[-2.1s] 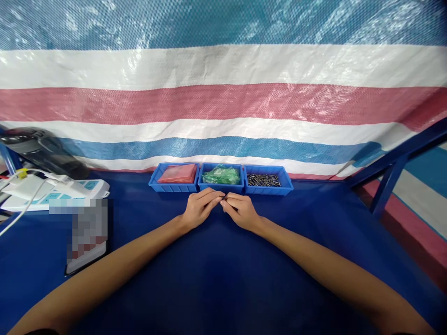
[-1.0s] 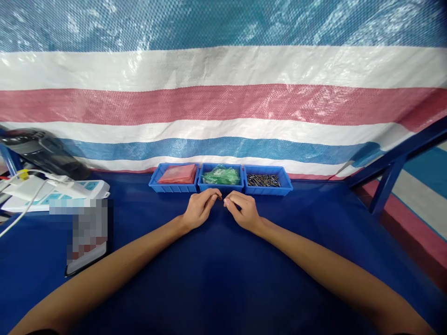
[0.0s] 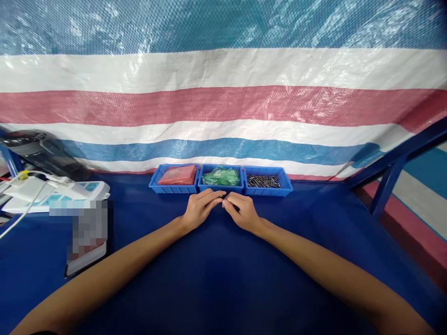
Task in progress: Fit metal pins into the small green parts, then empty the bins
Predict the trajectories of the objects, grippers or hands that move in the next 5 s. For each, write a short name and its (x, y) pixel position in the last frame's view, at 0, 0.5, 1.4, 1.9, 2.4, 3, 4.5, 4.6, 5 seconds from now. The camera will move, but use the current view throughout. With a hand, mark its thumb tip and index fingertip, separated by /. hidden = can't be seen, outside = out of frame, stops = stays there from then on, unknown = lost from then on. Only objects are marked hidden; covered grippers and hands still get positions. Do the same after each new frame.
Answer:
stack of pink plastic bags: (178, 176) (178, 176) (178, 176) (178, 176) (178, 176) (178, 176) (187, 172) (184, 164) (206, 197)
left hand: (220, 200)/(225, 193) (220, 201)/(223, 195) (221, 203)/(222, 197) (222, 203)/(222, 197) (216, 198)/(218, 191) (214, 195)/(218, 189) (181, 163)/(177, 164) (181, 160)/(178, 160) (198, 185)/(205, 183)
right hand: (225, 201)/(226, 211) (225, 201)/(225, 211) (224, 201)/(226, 211) (224, 201)/(220, 201) (224, 199)/(223, 204) (243, 175)/(237, 180) (224, 199)/(219, 201) (226, 196)/(221, 198) (235, 189)/(229, 188)

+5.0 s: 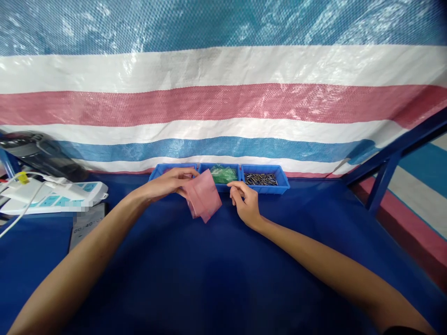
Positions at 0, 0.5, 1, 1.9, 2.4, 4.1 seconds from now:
stack of pink plastic bags: (203, 195) (197, 210) stops

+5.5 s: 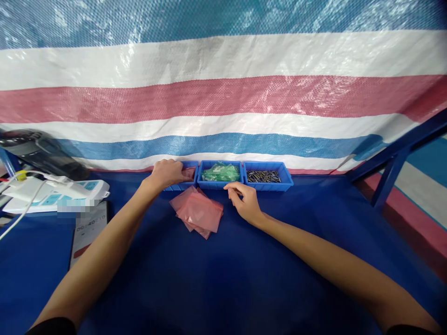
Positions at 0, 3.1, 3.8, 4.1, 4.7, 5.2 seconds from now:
bunch of green bags of parts: (221, 172) (221, 172) (221, 172) (214, 173) (211, 174) (219, 169)
left hand: (196, 176)/(180, 171) (194, 174)/(185, 171) (188, 160)/(179, 164) (213, 205)/(208, 201) (198, 188)/(199, 178) (191, 177)/(183, 179)

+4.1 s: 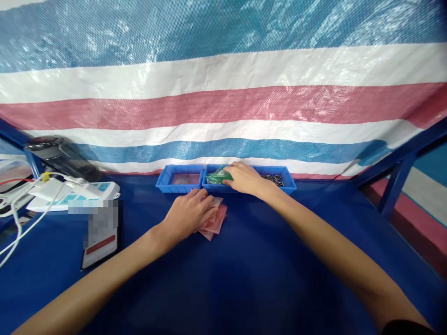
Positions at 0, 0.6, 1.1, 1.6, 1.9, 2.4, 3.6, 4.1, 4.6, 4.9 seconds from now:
bunch of green bags of parts: (219, 177) (215, 178) (224, 173) (235, 205) (240, 222) (246, 228) (246, 228) (246, 228) (247, 225) (241, 224)
left hand: (217, 207)/(212, 203) (204, 191)/(204, 181) (196, 180)/(189, 182) (189, 174)/(189, 173) (198, 224)/(205, 214) (209, 231)/(216, 213) (220, 182)/(232, 175) (224, 181)/(230, 185) (221, 193)/(233, 190) (213, 230)/(217, 199)
right hand: (224, 181)/(225, 172) (227, 181)/(223, 177) (229, 170)/(224, 168) (231, 196)/(227, 189) (232, 217)/(232, 191) (215, 182)/(225, 177) (246, 210)/(239, 196) (252, 203)/(247, 199) (258, 205)/(252, 198) (240, 237)/(237, 203)

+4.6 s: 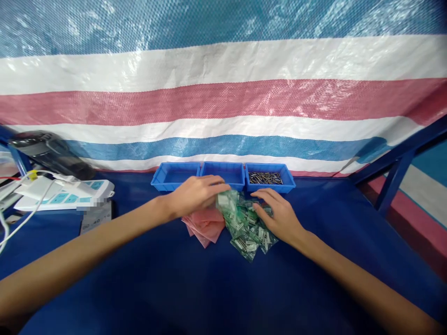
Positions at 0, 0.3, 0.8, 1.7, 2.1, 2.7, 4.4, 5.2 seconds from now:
blue plastic bin: (270, 178) (270, 178) (270, 178) (270, 178) (270, 178) (270, 178) (242, 182) (244, 189)
pile of metal pins: (265, 178) (265, 178) (265, 178) (265, 178) (265, 178) (265, 178) (239, 187) (240, 189)
stack of pink plastic bags: (205, 224) (208, 222) (206, 221) (201, 219) (196, 213) (220, 217) (213, 226) (213, 226)
bunch of green bags of parts: (244, 224) (239, 222) (243, 228) (231, 223) (226, 219) (246, 233) (232, 251) (232, 251)
small green bag of parts: hidden (246, 286) (246, 286) (217, 272) (215, 288) stops
left hand: (218, 192)/(230, 189) (210, 229)/(214, 198) (191, 229)/(206, 217) (192, 236)/(198, 205) (182, 224)/(198, 213) (206, 217)/(212, 191) (218, 183)/(217, 167) (225, 217)/(206, 178)
right hand: (256, 204)/(250, 197) (238, 236)/(235, 202) (251, 225)/(240, 210) (229, 247)/(235, 205) (230, 233)/(233, 201) (252, 229)/(245, 201) (273, 174)/(271, 175) (257, 184)/(258, 163)

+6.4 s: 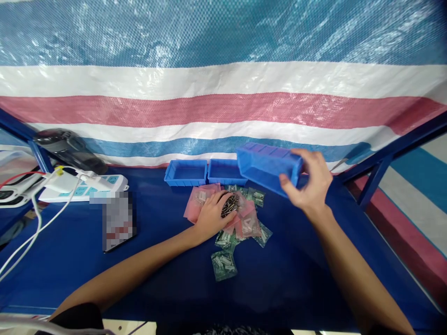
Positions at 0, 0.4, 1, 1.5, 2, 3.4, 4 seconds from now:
pile of metal pins: (230, 205) (234, 201) (226, 207) (225, 211) (224, 212) (227, 209) (224, 206)
left hand: (235, 211)/(234, 194) (234, 210)/(235, 194) (217, 222)/(224, 204) (201, 228)/(211, 213) (207, 228)/(211, 201) (221, 246)/(221, 208) (222, 222)/(225, 197)
right hand: (280, 175)/(288, 151) (284, 163)/(284, 162) (238, 227)/(234, 204) (252, 232)/(245, 207) (245, 242)/(245, 210) (244, 223)/(242, 198) (238, 206)/(233, 203)

